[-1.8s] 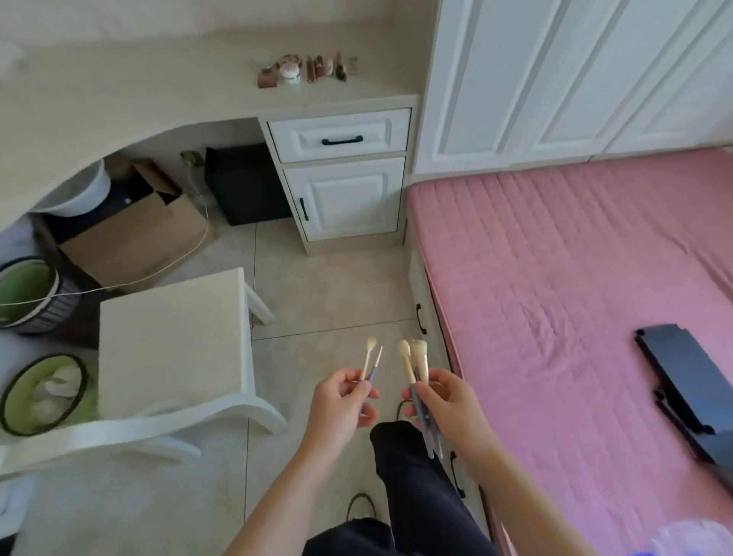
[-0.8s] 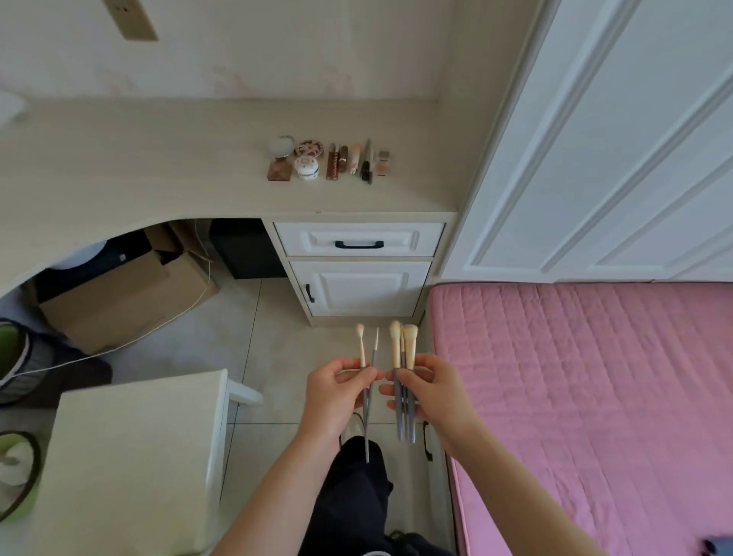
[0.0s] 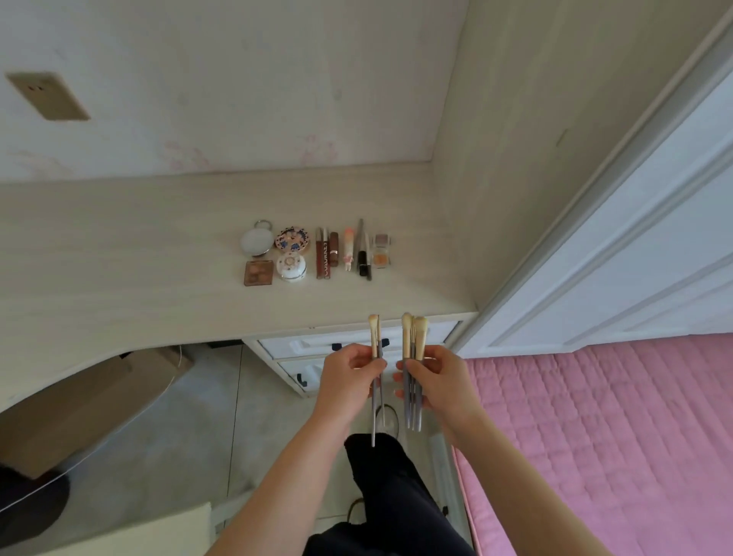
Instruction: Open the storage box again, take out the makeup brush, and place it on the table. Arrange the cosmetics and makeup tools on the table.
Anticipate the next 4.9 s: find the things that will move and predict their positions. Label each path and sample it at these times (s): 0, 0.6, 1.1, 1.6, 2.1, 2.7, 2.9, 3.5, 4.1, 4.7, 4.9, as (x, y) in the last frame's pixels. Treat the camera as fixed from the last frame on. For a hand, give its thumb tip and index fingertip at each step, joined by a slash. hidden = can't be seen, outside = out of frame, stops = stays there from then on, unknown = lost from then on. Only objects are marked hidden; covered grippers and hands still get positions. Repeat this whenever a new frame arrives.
pair of thin makeup brushes: (377, 370) (404, 263) (411, 250) (408, 253) (414, 256) stops
bunch of thicker makeup brushes: (413, 370) (429, 268) (426, 254) (424, 252) stops
left hand: (383, 359)/(383, 355) (406, 253)/(408, 254) (408, 242)/(412, 240) (397, 244)/(401, 244) (396, 248)/(400, 243) (390, 247)/(393, 243) (378, 258)/(382, 249) (290, 250)/(293, 239) (221, 241)/(228, 236) (242, 248)/(242, 245) (248, 246)/(246, 242)
right hand: (405, 361)/(408, 355) (427, 261)/(426, 258) (421, 241)/(422, 243) (429, 240)/(430, 238) (432, 242)/(432, 240) (428, 251)/(429, 250) (424, 255)/(424, 249) (350, 246)/(349, 236) (267, 232)/(275, 222) (260, 243)/(276, 231) (260, 246)/(276, 231)

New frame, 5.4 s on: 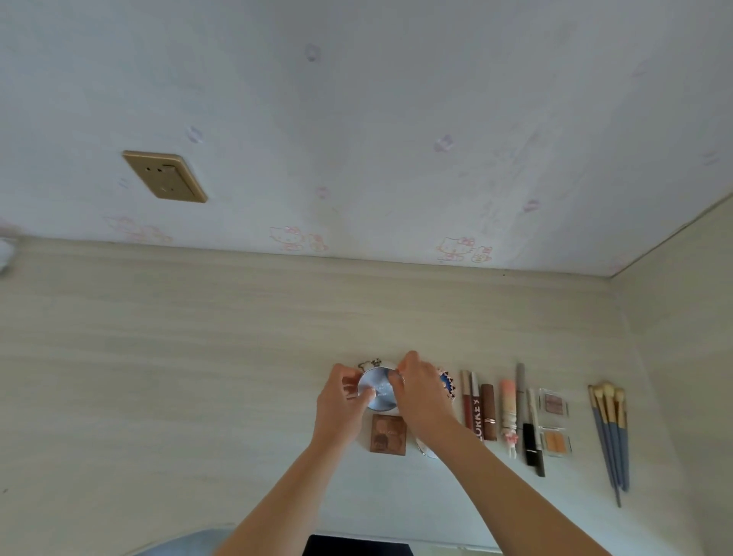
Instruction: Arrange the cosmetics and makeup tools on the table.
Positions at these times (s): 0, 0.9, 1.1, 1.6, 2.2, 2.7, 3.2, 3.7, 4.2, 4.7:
round silver compact with ring: (379, 389) (277, 367) (245, 368) (227, 360) (222, 383) (180, 460) (154, 479) (154, 457) (162, 423) (154, 418)
left hand: (370, 390)/(362, 382) (274, 401)/(271, 351) (238, 399)/(241, 352) (227, 392)/(226, 347) (225, 413)/(222, 362) (185, 492)/(181, 433) (142, 505)/(168, 445) (146, 478)/(168, 431) (157, 444)/(174, 396) (151, 433)/(168, 388)
right hand: (396, 369)/(402, 374) (302, 352)/(299, 347) (271, 354)/(268, 346) (224, 399)/(232, 346) (213, 410)/(216, 366) (177, 487)/(173, 443) (137, 512)/(151, 441) (141, 481)/(150, 428) (150, 447)/(153, 395) (140, 440)/(141, 385)

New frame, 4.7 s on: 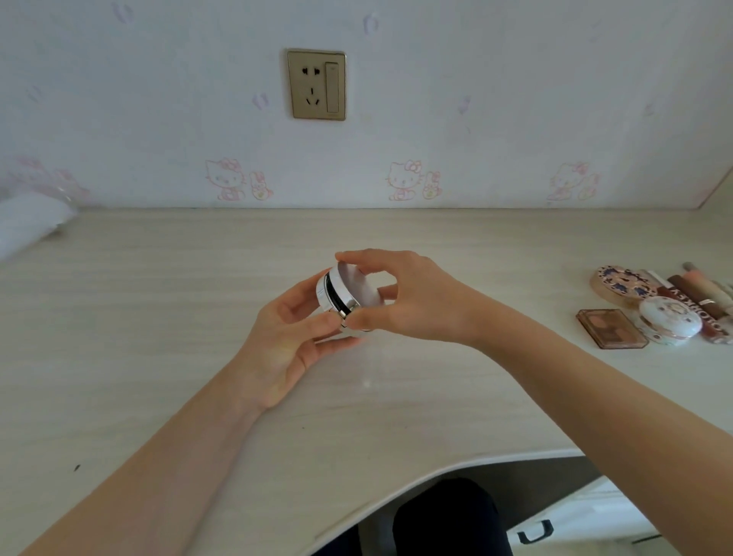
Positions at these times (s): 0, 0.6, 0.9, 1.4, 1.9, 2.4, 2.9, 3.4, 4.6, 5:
round silver compact with ring: (348, 297) (365, 307) (367, 314) (375, 351) (377, 351) (378, 344) (379, 343) (362, 306) (322, 238) (322, 238)
left hand: (343, 321)/(346, 277) (377, 346)/(366, 289) (377, 354)/(376, 299) (387, 392)/(374, 300) (377, 378)/(351, 286) (379, 379)/(346, 289) (382, 386)/(366, 317) (354, 327)/(352, 289) (318, 253)/(309, 225) (330, 274)/(327, 251)
right hand: (344, 316)/(331, 252) (368, 280)/(345, 273) (374, 289)/(344, 279) (383, 343)/(357, 320) (386, 342)/(362, 318) (384, 315)/(364, 299) (388, 371)/(394, 327) (367, 322)/(372, 290) (333, 254)/(343, 223) (399, 274)/(403, 245)

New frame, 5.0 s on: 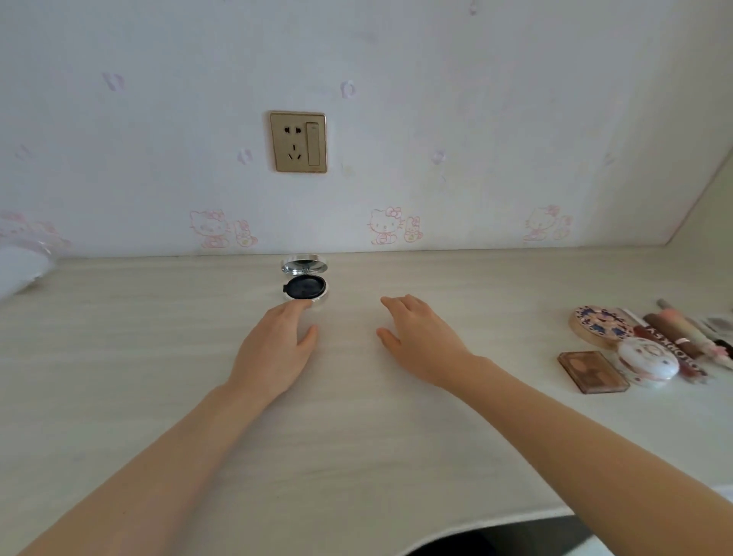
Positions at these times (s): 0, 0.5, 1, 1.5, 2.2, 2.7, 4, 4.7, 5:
rose-gold compact with blue pattern: (601, 324) (601, 324) (602, 324) (596, 321) (589, 315) (543, 304) (385, 348) (380, 352) (391, 362)
left hand: (311, 324)/(308, 299) (471, 358)/(471, 341) (550, 320)/(543, 306) (588, 316)/(563, 322) (575, 314)/(567, 296) (525, 297)/(522, 284) (360, 336)/(383, 330) (356, 342)/(376, 326) (362, 353)/(368, 335)
right hand: (381, 322)/(384, 292) (549, 365)/(547, 330) (606, 329)/(618, 327) (593, 322)/(635, 339) (607, 310)/(616, 298) (567, 296)/(565, 280) (383, 375)/(388, 323) (391, 363)/(376, 323) (403, 345)/(384, 340)

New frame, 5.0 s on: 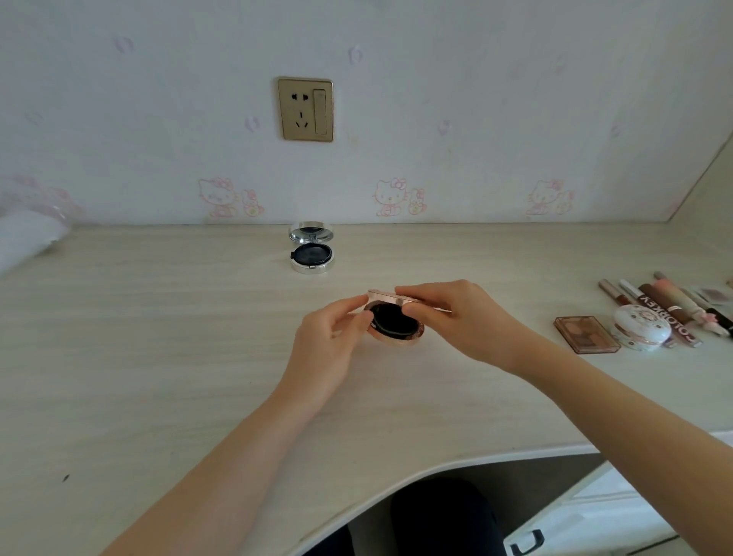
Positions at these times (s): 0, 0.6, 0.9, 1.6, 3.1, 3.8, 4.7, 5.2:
rose-gold compact with blue pattern: (395, 319) (390, 334) (390, 332) (389, 326) (383, 299) (370, 255) stops
left hand: (368, 310)/(373, 295) (392, 351)/(382, 312) (391, 349)/(380, 318) (392, 347)/(371, 322) (373, 313)/(378, 293) (354, 265)/(358, 259) (413, 293)/(415, 275) (552, 328)/(550, 312)
right hand: (406, 302)/(389, 298) (402, 323)/(386, 309) (401, 314)/(386, 306) (396, 288)/(386, 299) (391, 313)/(386, 295) (376, 265)/(374, 253) (455, 293)/(453, 269) (610, 320)/(603, 297)

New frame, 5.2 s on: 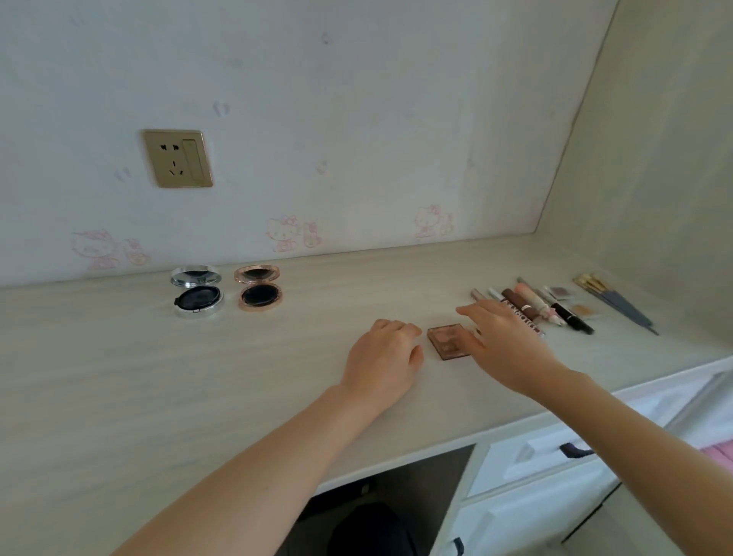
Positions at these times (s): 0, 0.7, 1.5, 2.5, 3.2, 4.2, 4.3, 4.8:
white floral round compact: (496, 329) (492, 329) (500, 335) (363, 326) (272, 352) (274, 361) (274, 359) (266, 350)
left hand: (415, 340)/(418, 325) (480, 309)/(463, 330) (492, 333)/(483, 321) (359, 336)/(354, 316) (284, 375)/(259, 342) (279, 382)/(264, 343) (279, 382)/(264, 342) (270, 370)/(256, 333)
right hand: (462, 326)/(458, 306) (513, 316)/(510, 338) (500, 344)/(515, 308) (366, 337)/(361, 297) (253, 350)/(259, 329) (254, 364)/(253, 327) (254, 363)/(253, 326) (254, 349)/(256, 338)

